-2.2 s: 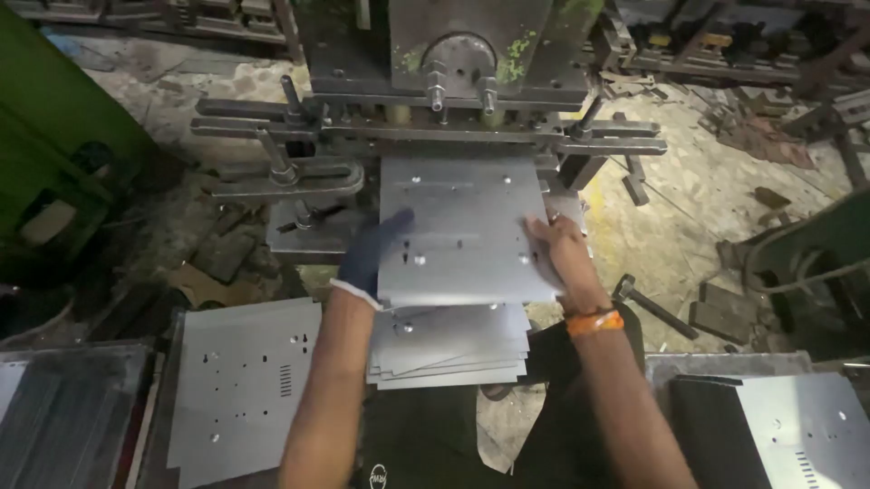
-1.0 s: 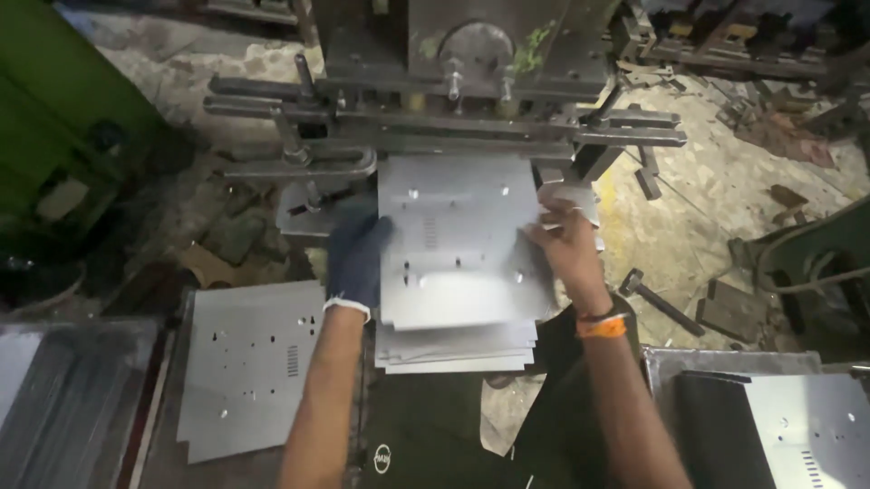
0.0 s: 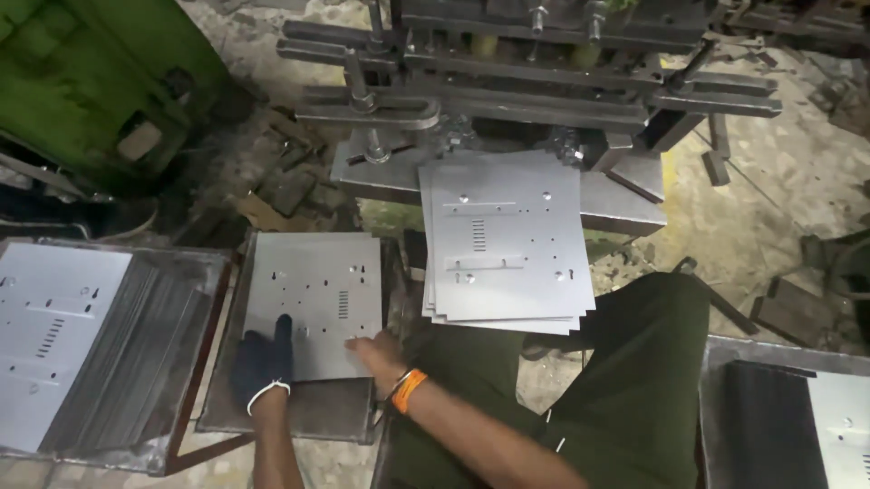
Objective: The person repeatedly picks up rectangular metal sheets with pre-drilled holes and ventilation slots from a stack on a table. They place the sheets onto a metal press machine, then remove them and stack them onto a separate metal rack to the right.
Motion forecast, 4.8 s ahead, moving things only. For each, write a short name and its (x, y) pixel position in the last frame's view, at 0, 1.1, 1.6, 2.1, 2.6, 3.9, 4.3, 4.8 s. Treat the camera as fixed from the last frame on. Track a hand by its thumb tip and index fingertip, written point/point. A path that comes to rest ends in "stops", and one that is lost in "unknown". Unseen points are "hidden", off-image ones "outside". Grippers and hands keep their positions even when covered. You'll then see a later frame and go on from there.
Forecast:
perforated metal sheet: (313, 306) (563, 186) (553, 165) (540, 192) (548, 223) (538, 177) (516, 226) (516, 226)
left hand: (285, 319)/(257, 343) (496, 193)/(494, 179) (477, 151)/(480, 149) (477, 174)/(474, 145) (491, 246)/(505, 214) (463, 158)/(467, 153) (324, 253)/(293, 246) (282, 313)/(259, 337)
right hand: (348, 343)/(363, 336) (619, 205)/(613, 191) (607, 170)/(610, 177) (573, 189)/(587, 165) (574, 224)/(627, 173) (603, 173)/(606, 163) (453, 262)/(442, 248) (332, 351)/(338, 332)

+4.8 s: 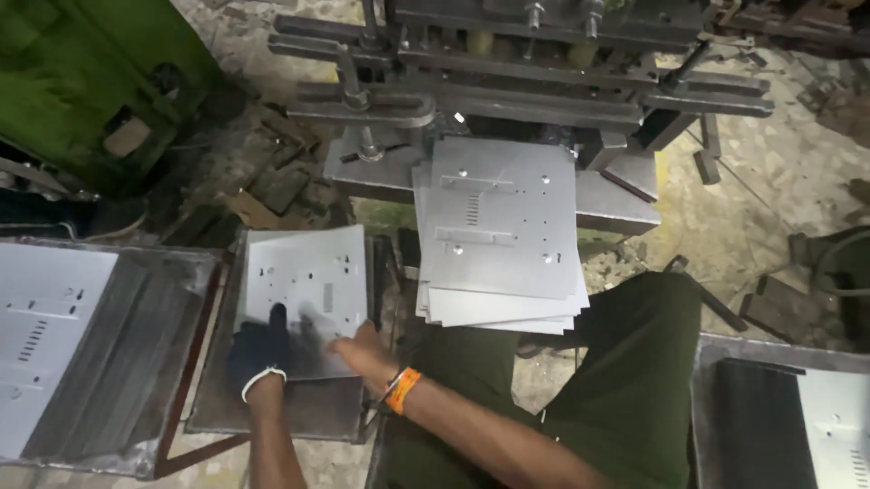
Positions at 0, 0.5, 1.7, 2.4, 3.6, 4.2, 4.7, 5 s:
perforated metal sheet: (307, 302) (394, 273) (554, 178) (579, 196) (571, 150) (540, 237) stops
perforated metal sheet: hidden (338, 296) (338, 296) (338, 296) (338, 296) (321, 303) (304, 299) (399, 278)
left hand: (279, 309)/(255, 332) (337, 308)/(330, 278) (450, 169)/(480, 165) (499, 221)/(506, 191) (468, 148)/(470, 130) (280, 293)/(239, 309) (274, 314)/(262, 343) (341, 301)/(341, 283)
right hand: (329, 347)/(335, 328) (464, 324)/(463, 292) (582, 181)/(614, 163) (618, 207)/(645, 191) (604, 165)/(607, 149) (354, 333)/(355, 311) (332, 338)/(338, 322) (481, 327)/(486, 287)

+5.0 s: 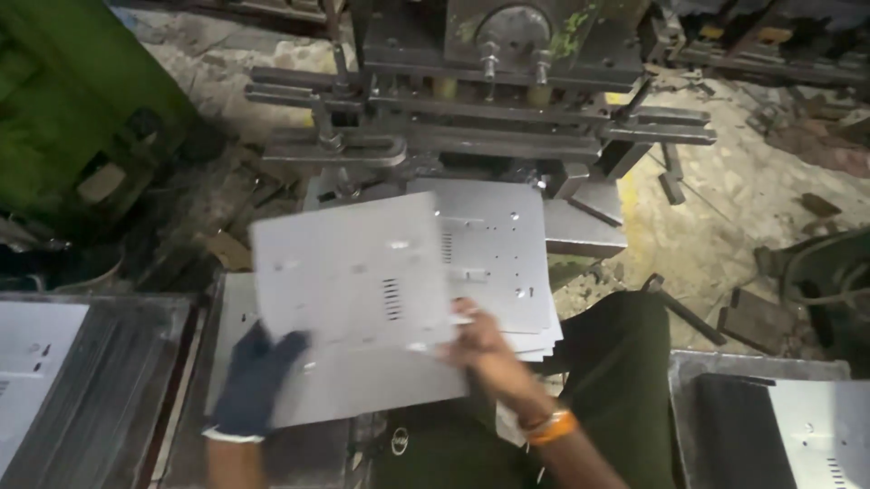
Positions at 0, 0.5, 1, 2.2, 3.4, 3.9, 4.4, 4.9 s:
perforated metal sheet: (359, 307) (493, 185) (487, 189) (490, 193) (470, 245) stops
perforated metal sheet: (238, 306) (238, 306) (238, 306) (238, 306) (238, 306) (269, 335) (268, 315) (490, 197)
left hand: (302, 334)/(303, 315) (429, 177)/(431, 173) (425, 171)/(426, 161) (428, 154)/(440, 151) (392, 238)/(382, 209) (243, 374)/(205, 364) (246, 359)/(240, 333) (432, 222)/(435, 200)
right hand: (445, 351)/(449, 310) (555, 192)/(550, 190) (542, 188)/(557, 182) (561, 182)/(554, 184) (552, 207)/(570, 175) (324, 365)/(320, 365) (316, 348)/(317, 327) (554, 221)/(552, 207)

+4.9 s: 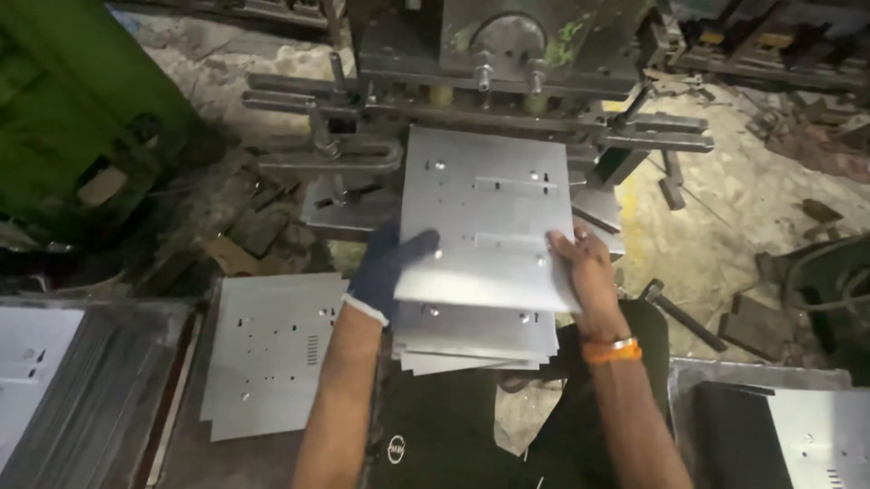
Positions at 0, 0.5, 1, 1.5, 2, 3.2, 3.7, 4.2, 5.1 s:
perforated metal sheet: (487, 220) (485, 203) (467, 248) (488, 271) (485, 208) (471, 262) stops
perforated metal sheet: (275, 356) (275, 356) (275, 356) (275, 356) (275, 356) (275, 356) (276, 354) (280, 351) (478, 255)
left hand: (433, 239)/(435, 216) (427, 195)/(433, 190) (409, 227)/(435, 216) (441, 292)/(452, 259) (426, 199)/(432, 187) (284, 280)/(262, 274) (250, 349)/(228, 369) (253, 356)/(239, 361) (417, 268)/(419, 241)
right hand: (553, 236)/(551, 222) (554, 205)/(555, 199) (519, 232)/(523, 217) (531, 248)/(559, 212) (553, 200)/(548, 196) (418, 289)/(416, 257) (305, 397)/(311, 383) (312, 387)/(314, 382) (546, 270)/(541, 266)

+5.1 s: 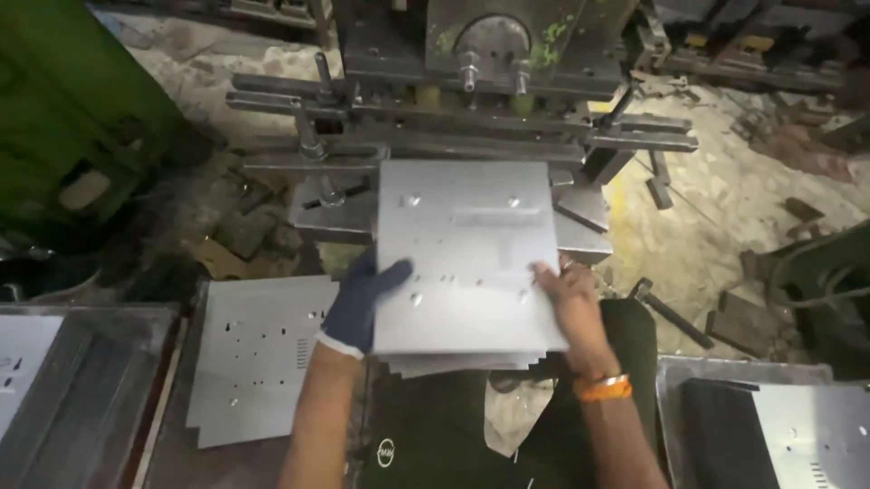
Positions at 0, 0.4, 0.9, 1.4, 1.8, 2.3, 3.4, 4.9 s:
perforated metal sheet: (468, 255) (479, 198) (479, 202) (480, 241) (480, 277) (487, 207) (481, 221) (464, 256)
perforated metal sheet: (264, 360) (264, 360) (264, 360) (264, 360) (264, 360) (264, 360) (264, 360) (276, 345)
left hand: (407, 269)/(409, 241) (422, 191)/(423, 182) (420, 189)/(422, 184) (364, 207)/(432, 202) (435, 284)/(447, 259) (430, 198)/(435, 191) (405, 214)/(406, 206) (246, 353)/(207, 368)
right hand: (537, 269)/(533, 265) (543, 197)/(545, 213) (540, 202)/(542, 216) (525, 237)/(528, 215) (463, 263)/(487, 193) (561, 208)/(559, 198) (551, 221)/(563, 199) (255, 411)/(304, 364)

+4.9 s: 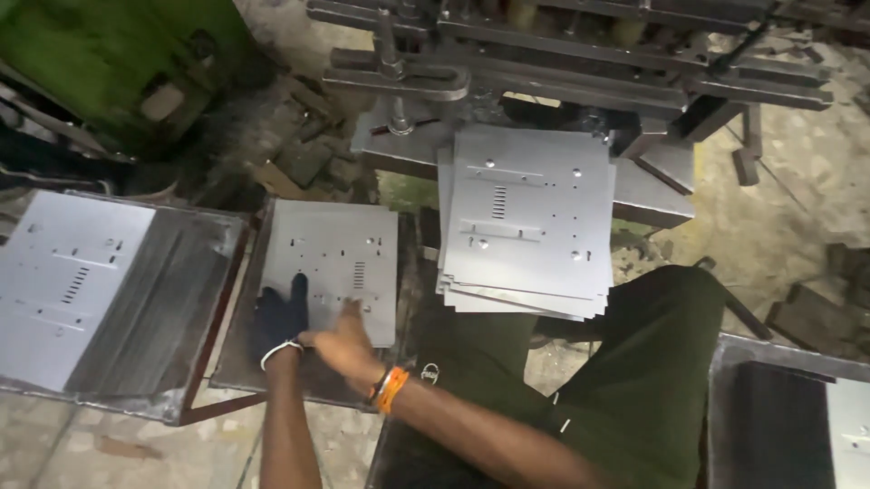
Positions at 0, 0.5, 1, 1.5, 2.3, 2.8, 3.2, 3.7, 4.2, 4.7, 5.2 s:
perforated metal sheet: (330, 274) (329, 276) (321, 273) (463, 218) (575, 142) (567, 145) (537, 245) (575, 202) (561, 152) (567, 147) (549, 210)
left hand: (301, 278)/(263, 287) (309, 279)/(269, 295) (299, 273)/(271, 295) (395, 259)/(394, 223) (499, 134)/(499, 130) (499, 135)/(497, 114) (425, 169)/(488, 174) (523, 198)/(533, 176) (487, 118)/(484, 109) (462, 106)/(461, 105) (316, 222)/(323, 221)
right hand: (305, 333)/(352, 298) (346, 327)/(345, 309) (345, 315)/(347, 297) (534, 253)/(549, 235) (632, 164)/(626, 160) (617, 173)/(626, 198) (553, 195)/(551, 134) (639, 194)/(671, 171) (641, 153)/(647, 168) (637, 156)/(642, 172) (646, 200)/(671, 177)

